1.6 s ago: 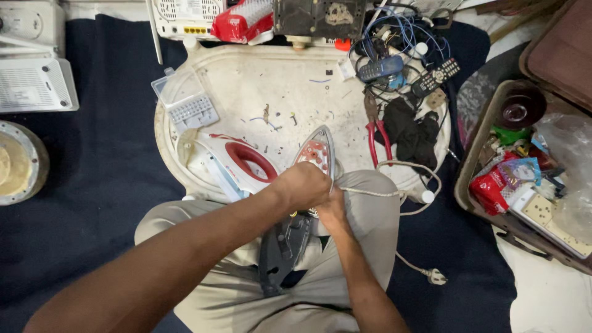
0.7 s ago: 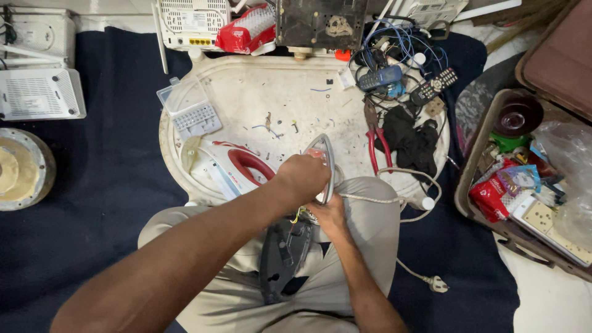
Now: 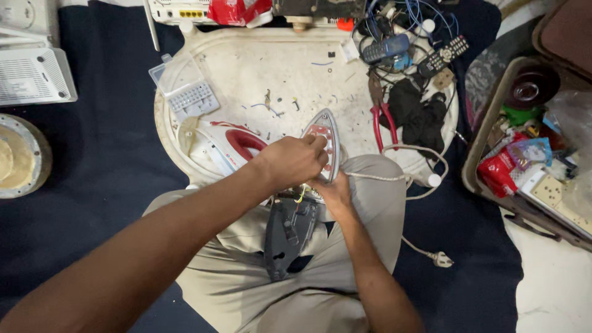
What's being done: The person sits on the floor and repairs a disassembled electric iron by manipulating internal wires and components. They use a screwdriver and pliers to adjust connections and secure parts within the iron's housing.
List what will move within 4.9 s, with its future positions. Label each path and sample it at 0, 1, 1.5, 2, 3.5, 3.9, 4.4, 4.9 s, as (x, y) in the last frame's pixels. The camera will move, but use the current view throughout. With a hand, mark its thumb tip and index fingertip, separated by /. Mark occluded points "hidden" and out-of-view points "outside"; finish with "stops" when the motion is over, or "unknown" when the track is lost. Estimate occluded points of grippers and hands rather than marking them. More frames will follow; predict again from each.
metal iron soleplate with wiring: (320, 151) (321, 159) (316, 159) (315, 161) (316, 168) (315, 170) stops
green-handled screwdriver: hidden hidden hidden hidden (328, 130) (327, 131) (323, 131) (313, 135)
dark grey plastic iron cover: (289, 233) (290, 228) (288, 218) (281, 221) (285, 225) stops
left hand: (310, 168)/(313, 158) (326, 149)/(328, 144) (318, 144)/(320, 134) (318, 127)/(317, 128) (333, 132)/(325, 124) (334, 134)/(324, 128) (328, 135)/(325, 123) (319, 136)/(311, 126)
right hand: (305, 180)/(313, 165) (311, 171)/(313, 159) (311, 159)/(309, 160) (322, 170)/(320, 170) (325, 147)/(324, 140) (327, 148)/(323, 141) (322, 148)/(320, 140) (318, 150)/(317, 139)

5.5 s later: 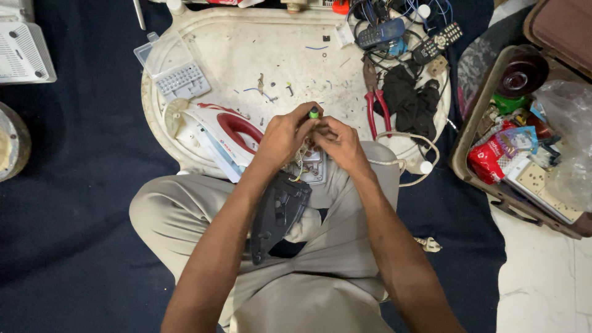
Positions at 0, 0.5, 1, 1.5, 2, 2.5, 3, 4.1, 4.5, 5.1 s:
left hand: (314, 121)/(315, 107) (315, 122)/(313, 106) (314, 122)/(312, 107) (314, 119)/(310, 102) (332, 115)/(318, 98) (328, 101)/(320, 111) (315, 99)/(310, 109) (314, 100)/(312, 111) (304, 97)/(304, 110) (292, 100)/(293, 110)
right hand: (314, 135)/(312, 125) (317, 135)/(314, 127) (318, 137)/(315, 125) (301, 125)/(323, 90) (303, 118)/(307, 108) (289, 130)/(304, 118) (290, 133)/(305, 118) (292, 135)/(301, 120) (291, 133)/(296, 119) (286, 134)/(290, 104)

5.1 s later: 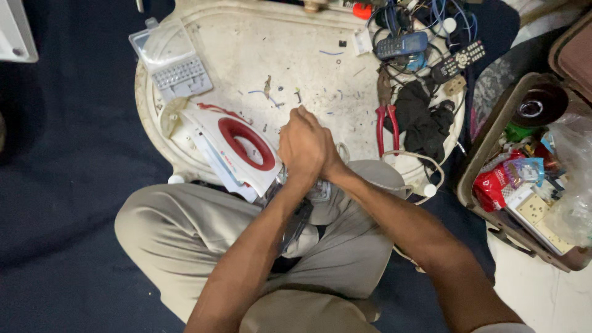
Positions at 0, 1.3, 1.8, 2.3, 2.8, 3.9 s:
left hand: (305, 110)/(304, 119) (336, 143)/(333, 128) (321, 148)/(327, 133) (323, 149)/(329, 128) (323, 151)/(332, 129) (323, 146)/(327, 131)
right hand: (292, 143)/(300, 109) (316, 154)/(318, 141) (319, 153)/(321, 138) (321, 152)/(325, 141) (319, 152)/(324, 142) (328, 133)/(308, 120)

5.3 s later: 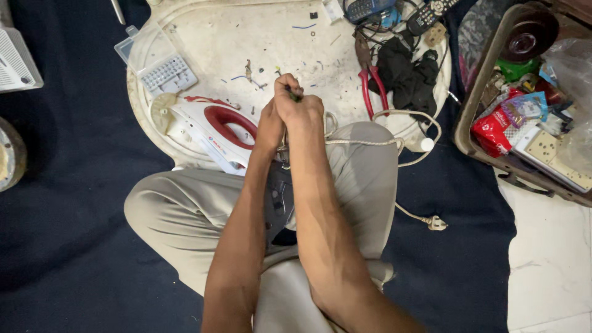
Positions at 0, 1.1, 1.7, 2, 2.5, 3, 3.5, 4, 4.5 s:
green-handled screwdriver: (295, 96) (291, 95) (293, 101) (292, 98) (290, 98) (289, 95) (282, 98) (291, 104) (295, 107)
left hand: (281, 93)/(295, 96) (297, 125)/(291, 123) (294, 129)/(291, 123) (302, 129)/(297, 121) (297, 128)/(293, 119) (296, 123)/(292, 111) (296, 124)/(290, 105) (294, 128)/(289, 124) (290, 131)/(290, 123)
right hand: (299, 86)/(301, 87) (293, 87)/(294, 83) (299, 94)/(302, 92) (296, 94)/(304, 93) (296, 89)/(298, 86) (273, 94)/(277, 101) (275, 94)/(277, 93) (274, 90)/(284, 106) (278, 96)/(287, 109)

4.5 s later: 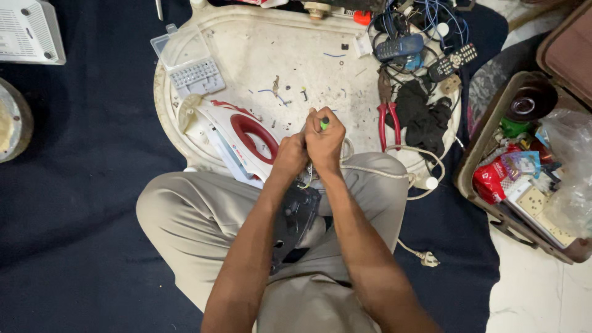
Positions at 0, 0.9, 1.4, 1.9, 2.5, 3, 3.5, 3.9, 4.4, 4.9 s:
left hand: (310, 145)/(309, 137) (313, 143)/(314, 133) (316, 147)/(316, 134) (317, 147)/(318, 140) (319, 153)/(318, 145) (318, 151)/(315, 147) (319, 157)/(315, 154) (316, 149)/(313, 147) (311, 147)/(313, 143) (311, 147)/(313, 142)
right hand: (309, 111)/(316, 124) (323, 108)/(316, 120) (326, 106)/(314, 121) (332, 102)/(319, 122) (322, 114)/(319, 113) (325, 113)/(316, 121) (320, 113)/(316, 114) (320, 108)/(312, 120) (321, 110)/(310, 126) (319, 108)/(311, 128)

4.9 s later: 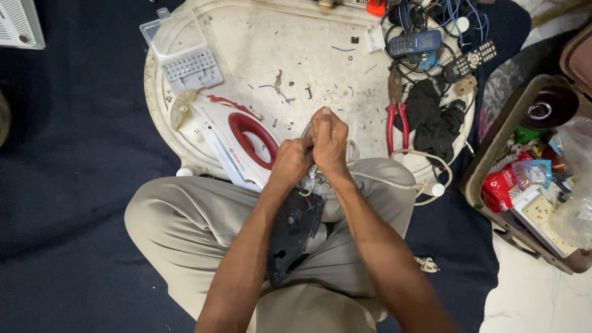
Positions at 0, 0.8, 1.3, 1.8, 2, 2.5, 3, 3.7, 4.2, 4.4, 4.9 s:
green-handled screwdriver: hidden hidden hidden hidden hidden (333, 123) (326, 134) (324, 124) (328, 133) (329, 136) (320, 118)
left hand: (313, 149)/(316, 142) (318, 148)/(315, 143) (317, 148)/(314, 148) (312, 149)/(310, 138) (314, 152)/(310, 140) (331, 130)/(326, 104) (331, 133)/(333, 119) (334, 132)/(334, 120) (346, 96)/(354, 104) (340, 116)/(346, 113) (325, 122)/(328, 105)
right hand: (326, 110)/(315, 130) (323, 107)/(317, 129) (318, 105)/(314, 128) (326, 114)/(314, 121) (328, 111)/(316, 121) (318, 114)/(322, 122) (317, 122)/(314, 120) (303, 133)/(319, 121) (302, 139)/(330, 124) (310, 138)/(339, 120) (369, 131)/(380, 118)

